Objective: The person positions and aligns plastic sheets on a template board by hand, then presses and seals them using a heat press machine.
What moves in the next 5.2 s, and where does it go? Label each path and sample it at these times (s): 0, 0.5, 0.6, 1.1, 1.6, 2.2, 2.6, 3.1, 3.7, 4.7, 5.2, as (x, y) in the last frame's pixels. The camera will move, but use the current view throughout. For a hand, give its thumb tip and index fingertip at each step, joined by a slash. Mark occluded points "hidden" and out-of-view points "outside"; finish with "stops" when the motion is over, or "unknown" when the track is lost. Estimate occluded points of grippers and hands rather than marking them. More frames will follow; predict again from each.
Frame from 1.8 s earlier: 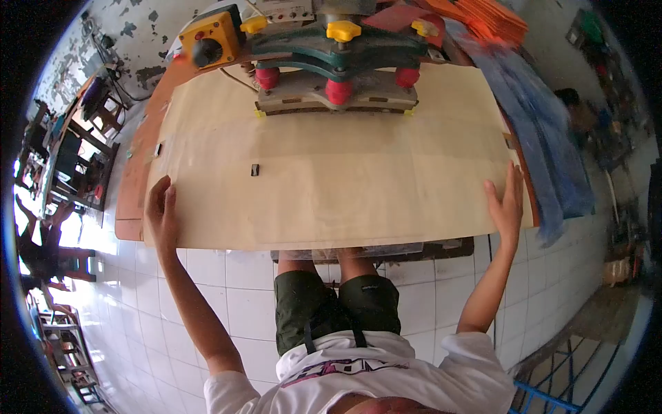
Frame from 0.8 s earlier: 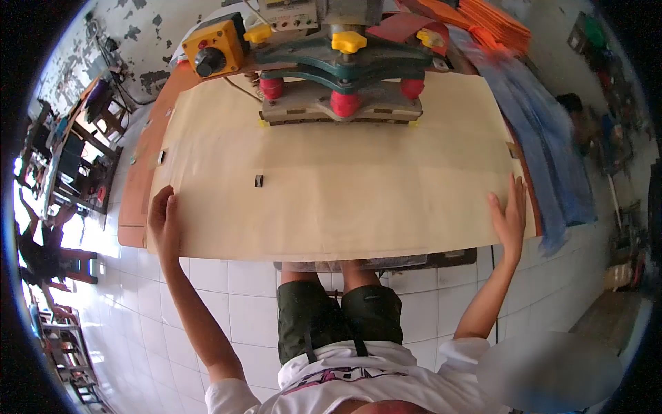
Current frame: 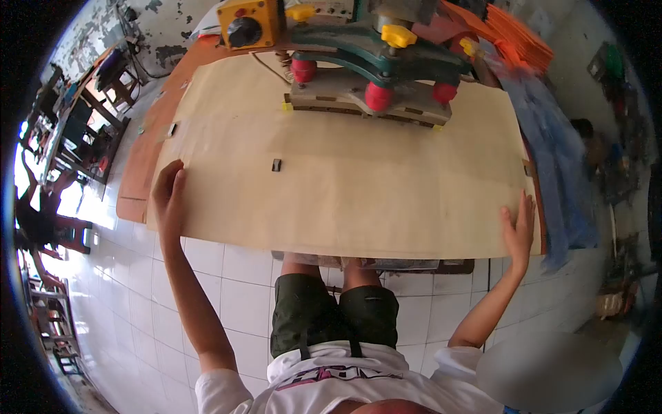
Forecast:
clear plastic sheet: (350, 189) (350, 189) (350, 189) (350, 189) (357, 186) (361, 192) (358, 199) (326, 214) (346, 194) (357, 204) (346, 180)
left hand: (181, 172)/(179, 163) (183, 172)/(182, 162) (182, 172)/(181, 162) (182, 173)/(183, 164) (185, 174)/(184, 167) (184, 174)/(184, 166) (189, 175)/(186, 165) (188, 175)/(185, 166) (190, 175)/(187, 167) (265, 136)/(262, 107) (252, 127)/(245, 121)
right hand: (503, 208)/(524, 189) (505, 209)/(526, 191) (503, 209)/(524, 191) (506, 206)/(527, 190) (505, 183)/(527, 173) (481, 225)/(479, 215) (507, 253)/(508, 247) (574, 243)/(578, 233) (478, 186)/(486, 152) (475, 188)/(475, 167) (510, 161)/(514, 160)

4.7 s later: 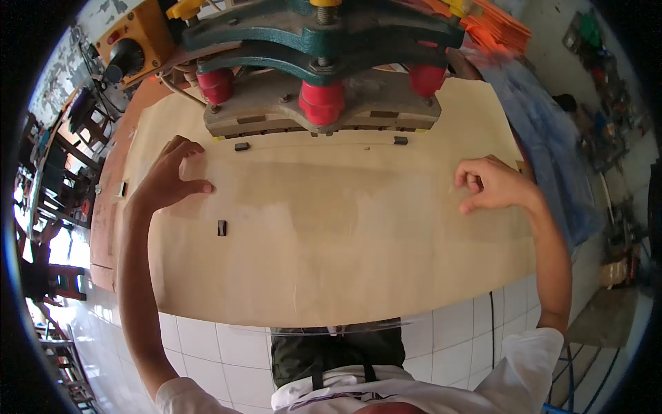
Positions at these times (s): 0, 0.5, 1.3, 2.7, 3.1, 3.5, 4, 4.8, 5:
clear plastic sheet: (333, 238) (314, 219) (331, 201) (328, 253) (325, 260) (329, 251) (335, 256) (366, 293) (362, 285)
left hand: (207, 188)/(199, 154) (186, 186)/(176, 180) unknown
right hand: (468, 214)/(466, 186) (515, 186)/(521, 183) (641, 254)/(630, 254) (484, 205)/(490, 209) (516, 191)/(514, 192) (516, 203)/(519, 170) (396, 330)/(408, 317) outside/(427, 408) outside/(415, 398)

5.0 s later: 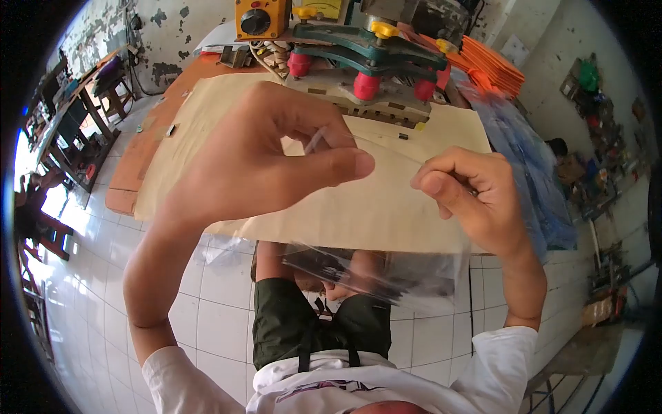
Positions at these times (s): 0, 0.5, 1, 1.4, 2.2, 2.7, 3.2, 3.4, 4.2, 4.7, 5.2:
clear plastic sheet: (367, 228) (342, 193) (342, 177) (350, 169) (351, 168) (357, 186) (366, 189) (361, 189) (341, 193) (352, 189) (378, 199)
left hand: (354, 171)/(341, 168) (242, 105)/(221, 121) (194, 99)/(184, 117) (179, 88)/(169, 113) (184, 82)/(171, 104) (274, 139)/(256, 143) (297, 146)/(291, 140) (291, 138)/(286, 131) (261, 124)/(241, 119) (234, 131)/(220, 123) (222, 134)/(208, 128)
right hand: (421, 183)/(424, 190) (445, 171)/(444, 177) (477, 161)/(473, 165) (495, 153)/(487, 154) (494, 136)/(487, 140) (522, 136)/(518, 142) (542, 145)/(536, 156) (543, 148)/(536, 159) (528, 152)/(523, 163) (514, 157)/(515, 167) (516, 184)/(501, 173)

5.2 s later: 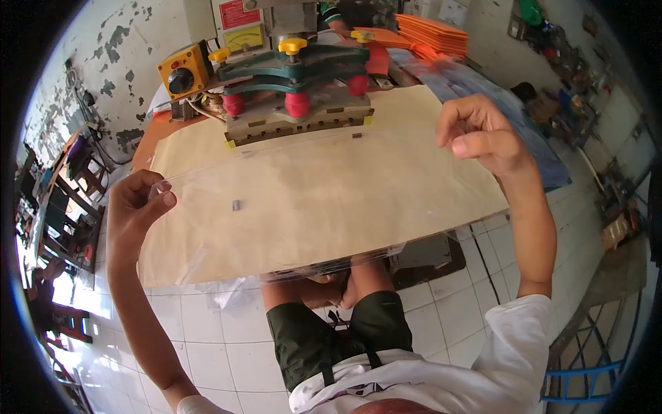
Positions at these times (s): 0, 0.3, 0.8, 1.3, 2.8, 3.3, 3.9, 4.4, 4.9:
clear plastic sheet: (316, 212) (311, 217) (310, 227) (317, 231) (310, 232) (312, 216) (327, 228) (347, 215) (349, 213)
left hand: (176, 196)/(165, 194) (177, 202)/(167, 198) (214, 197)/(208, 203) (234, 188)/(232, 186) (187, 200)/(186, 198) (188, 159)/(186, 157) (307, 238)/(310, 207) (368, 203)/(370, 176) (373, 186)/(371, 163)
right hand: (457, 148)/(440, 142) (452, 149)/(427, 143) (419, 149)/(420, 151) (404, 158)/(410, 158) (450, 137)/(449, 134) (417, 119)/(424, 116) (429, 187)/(419, 183) (482, 151)/(484, 141) (481, 162)/(475, 163)

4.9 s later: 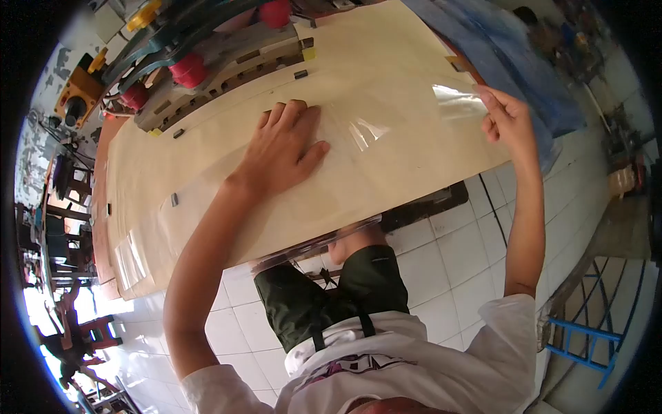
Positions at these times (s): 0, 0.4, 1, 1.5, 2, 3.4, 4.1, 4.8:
left hand: (320, 145)/(316, 112) (319, 146)/(314, 108) (317, 127)/(310, 98) (312, 121)/(302, 96) (310, 117)/(304, 92) (311, 116)/(304, 90) (309, 116)/(302, 91) (337, 114)/(318, 89)
right hand: (480, 96)/(472, 96) (509, 80)/(486, 60) (461, 179)/(453, 174) (452, 195)/(449, 184) (433, 206)/(424, 198) (403, 215)/(414, 204) (403, 216)/(416, 213) (402, 218)/(417, 215)

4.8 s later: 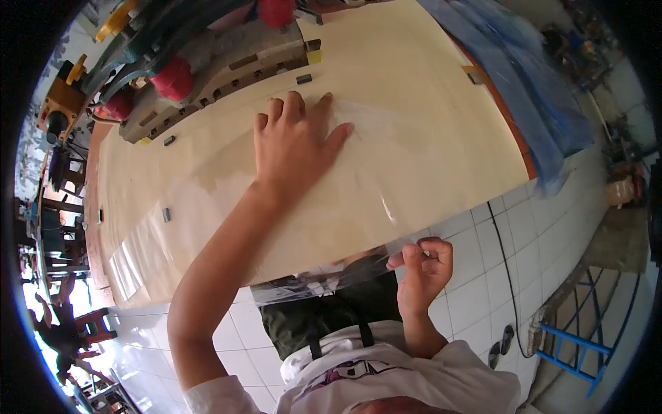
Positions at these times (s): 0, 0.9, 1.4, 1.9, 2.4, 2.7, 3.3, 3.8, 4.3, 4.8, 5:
clear plastic sheet: (295, 205) (308, 218) (313, 219) (312, 217) (310, 217) (308, 215) (311, 207) (312, 202) (309, 202) (318, 211) (318, 213)
right hand: (408, 247)/(423, 243) (419, 258)/(429, 237) (432, 253)/(432, 236) (422, 252)/(429, 239) (424, 249)/(418, 236) (421, 249)/(414, 250) (422, 248)/(415, 252) (418, 249)/(412, 254) (421, 251)/(416, 259) (424, 249)/(415, 252) (421, 251)/(408, 260)

